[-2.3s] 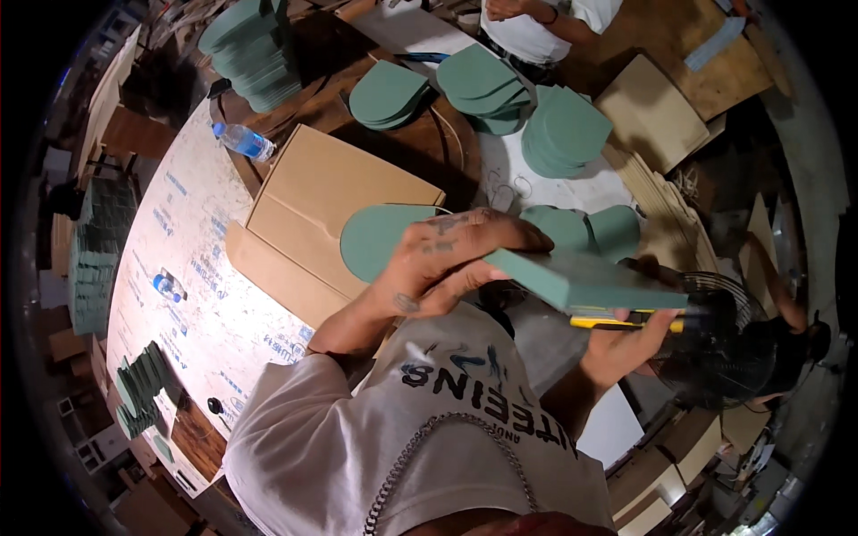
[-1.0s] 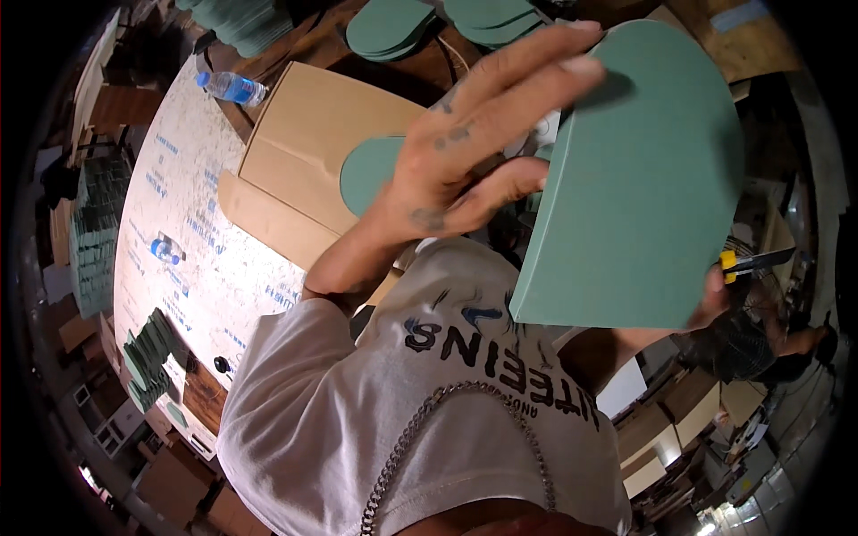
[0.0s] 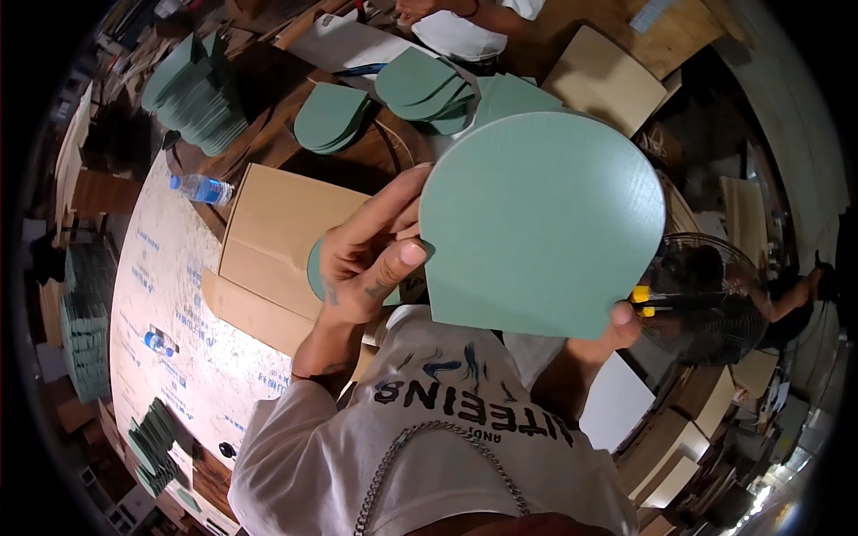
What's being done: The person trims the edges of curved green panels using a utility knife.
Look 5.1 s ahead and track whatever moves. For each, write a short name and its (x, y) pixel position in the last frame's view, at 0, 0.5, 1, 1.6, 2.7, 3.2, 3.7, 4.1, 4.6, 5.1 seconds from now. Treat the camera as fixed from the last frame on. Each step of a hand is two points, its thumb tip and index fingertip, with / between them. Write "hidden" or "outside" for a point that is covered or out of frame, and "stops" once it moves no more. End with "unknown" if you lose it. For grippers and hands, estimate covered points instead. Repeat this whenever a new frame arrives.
yellow and black utility knife: (652, 300) (642, 300) (636, 289) (567, 289) (561, 280) (559, 282) (554, 279) (554, 286) (553, 277) (571, 263)
curved green panel: (539, 225) (525, 222) (513, 225) (461, 226) (420, 230) (407, 235) (397, 228) (404, 231) (417, 221) (477, 231)
left hand: (420, 259)/(423, 170) (414, 240)/(407, 161) (404, 243)/(395, 166) (424, 163)/(451, 173) (398, 182)/(432, 185) (430, 173)/(469, 179) (462, 125)/(461, 191) (459, 130)/(468, 186) (434, 163)/(472, 123) (406, 164)/(440, 183)
right hand: (619, 309)/(605, 273) (616, 313)/(584, 263) (610, 310)/(592, 257) (524, 300)/(512, 258) (531, 272)/(526, 218) (532, 278)/(523, 255) (513, 278)/(512, 281) (517, 288)/(517, 284) (520, 285)/(519, 259) (546, 256)/(544, 249)

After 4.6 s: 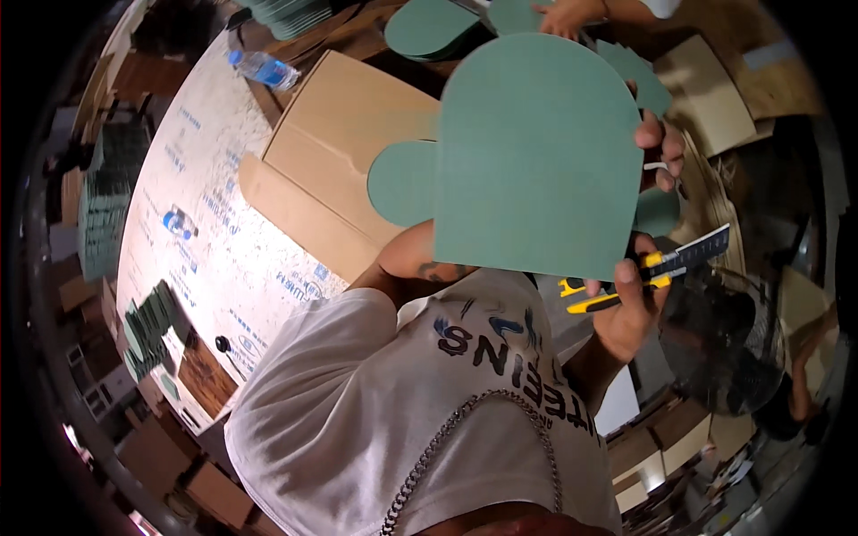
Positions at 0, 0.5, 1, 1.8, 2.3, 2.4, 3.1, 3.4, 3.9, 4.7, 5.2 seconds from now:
yellow and black utility knife: (652, 272) (651, 260) (625, 230) (597, 158) (565, 87) (563, 83) (485, 60) (495, 101) (617, 182) (636, 292) (657, 314)
curved green panel: (536, 158) (563, 179) (560, 111) (554, 91) (506, 32) (504, 30) (430, 19) hidden hidden hidden hidden
curved green panel: (430, 25) (430, 25) (430, 25) (437, 24) (441, 27) (440, 27) (322, 52) (374, 58) (455, 108) (506, 103) (490, 91)
white cigarette: (656, 166) hidden hidden hidden hidden hidden (262, 98) (241, 100) hidden hidden hidden
left hand: (576, 106)/(631, 85) (523, 95)/(549, 128) (521, 117)/(528, 109) (415, 35)/(388, 38) (418, 38)/(398, 44) (416, 38)/(398, 46) (275, 99)/(283, 89) (287, 114)/(297, 97) (351, 17)/outside (324, 86)/(352, 40) (308, 67)/(352, 44)
right hand: (620, 267)/(622, 239) (632, 243)/(628, 235) (628, 203)/(615, 197) (594, 130)/(596, 136) (554, 66)/(559, 70) (550, 60)/(556, 65) (471, 36)/(472, 40) (482, 29)/(476, 33) (581, 186)/(563, 162) (593, 263)/(600, 234) (620, 285)/(621, 219)

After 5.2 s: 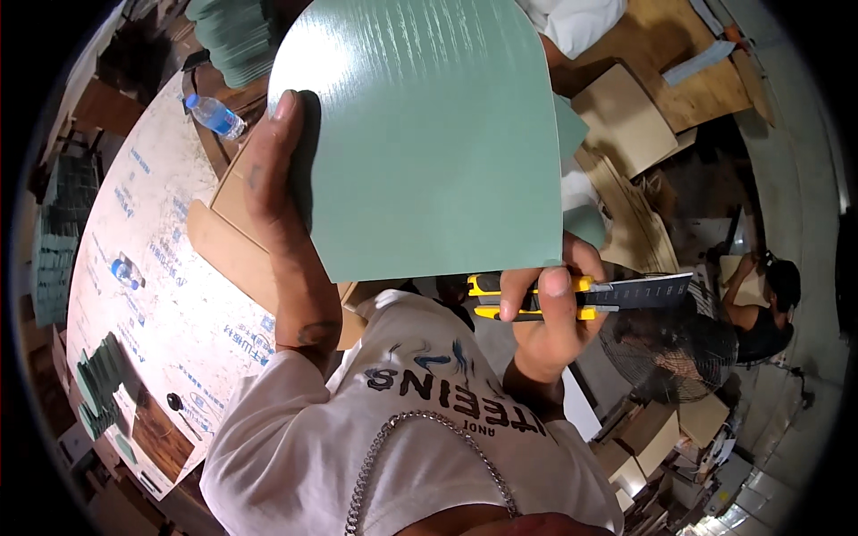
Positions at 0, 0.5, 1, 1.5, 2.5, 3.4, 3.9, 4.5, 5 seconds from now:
yellow and black utility knife: (582, 296) (580, 282) (577, 263) (574, 259) (547, 300) (557, 279) (548, 260) (548, 258) (598, 312)
curved green panel: (422, 137) (407, 110) (425, 114) (415, 114) (378, 141) (380, 154) (375, 161) (418, 176) (521, 169)
left hand: (273, 114)/(308, 96) (268, 118)/(301, 89) (310, 150)/(311, 77) (304, 162)/(317, 89) (404, 68)/(423, 76) (440, 37)/(435, 101) (409, 25)/(450, 105) (387, 25)/(501, 65) (429, 114)/(468, 85)
right hand: (544, 278)/(537, 227) (547, 260)/(535, 224) (558, 235)/(541, 214) (554, 232)/(536, 218) (512, 262)/(518, 232) (520, 252)/(531, 217) (522, 225)/(524, 203) (541, 241)/(520, 230) (564, 295)/(601, 282)

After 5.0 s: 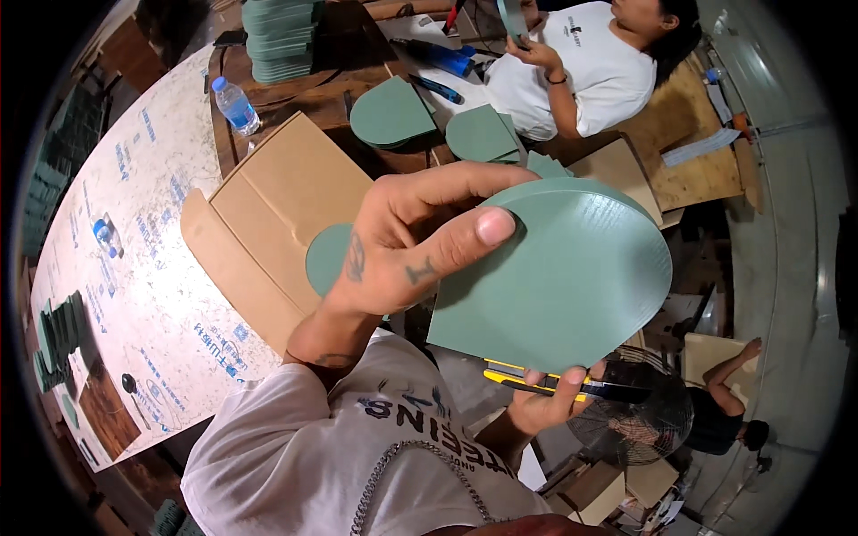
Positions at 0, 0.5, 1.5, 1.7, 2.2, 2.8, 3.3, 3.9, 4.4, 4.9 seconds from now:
yellow and black utility knife: (574, 386) (548, 323) (527, 194) (525, 188) (504, 184) (532, 201) (518, 197) (487, 255) (425, 382) (368, 445)
curved green panel: (552, 275) (556, 218) (525, 99) (518, 95) (519, 83) (527, 109) (519, 120) (551, 40) (551, 40) hidden
white cigarette: hidden hidden hidden (492, 90) (485, 97) (477, 105) hidden hidden hidden hidden
left hand: (502, 222)/(527, 187) (528, 134)/(532, 119) (502, 94)/(508, 79) (497, 96)/(501, 84) (480, 66)/(497, 82) (488, 85)/(493, 94) (482, 81)/(482, 93) (295, 244)/(309, 245) (292, 421)/(296, 413) (348, 459)/(354, 454)
right hand: (545, 367)/(581, 362) (566, 288)/(561, 286) (547, 165)/(540, 167) (540, 158)/(534, 158) (508, 180)/(514, 152) (539, 173)/(540, 171) (540, 171)/(534, 173) (502, 219)/(490, 216) (398, 375)/(382, 367) (354, 450)/(346, 447)

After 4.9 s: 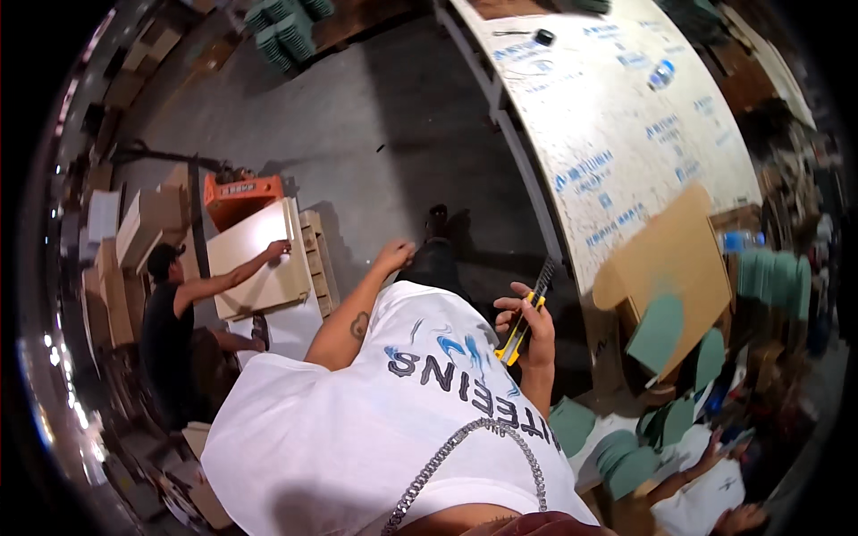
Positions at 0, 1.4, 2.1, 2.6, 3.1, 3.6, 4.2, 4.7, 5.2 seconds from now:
yellow and black utility knife: (527, 315) outside (478, 7) outside outside outside outside stops
left hand: (412, 248)/(411, 255) outside/(424, 1) outside outside outside outside outside outside outside
right hand: (531, 300)/(519, 286) outside (484, 5)/(492, 9) outside outside outside outside outside outside

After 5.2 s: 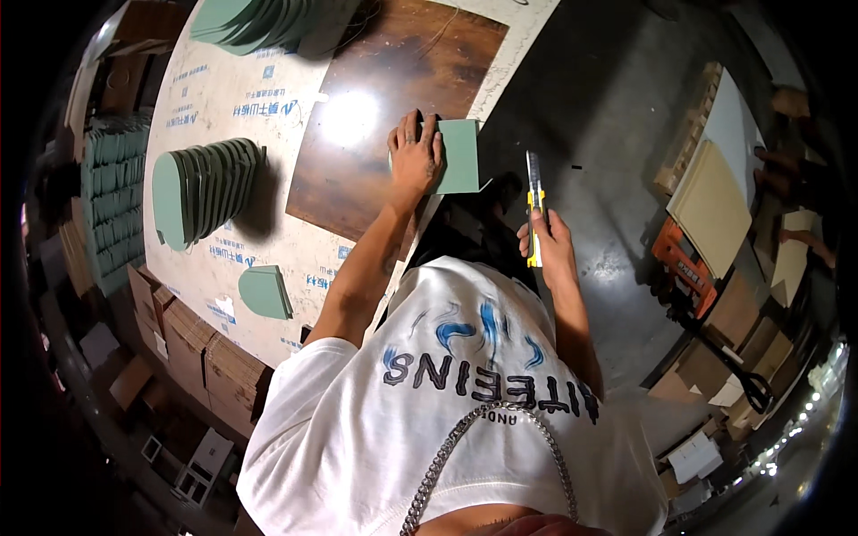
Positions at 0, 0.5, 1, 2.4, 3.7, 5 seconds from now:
yellow and black utility knife: (535, 212) (515, 202) (501, 190) (456, 181) (486, 228) (464, 238)
curved green panel: (444, 157) (386, 176) (386, 176) (386, 176) (374, 174) (417, 126)
brown wooden board: (393, 121) (394, 122) (413, 128) (401, 128) (393, 138) (393, 138)
left hand: (436, 135)/(430, 115) (352, 96)/(320, 101) (386, 103)/(349, 95) (372, 106)/(349, 90) (445, 141)/(433, 120) (442, 146)/(433, 128)
right hand: (535, 211)/(528, 219) (495, 201)/(501, 199) (477, 198)/(488, 196) (441, 186)/(453, 189) (482, 234)/(495, 218) (453, 252)/(467, 254)

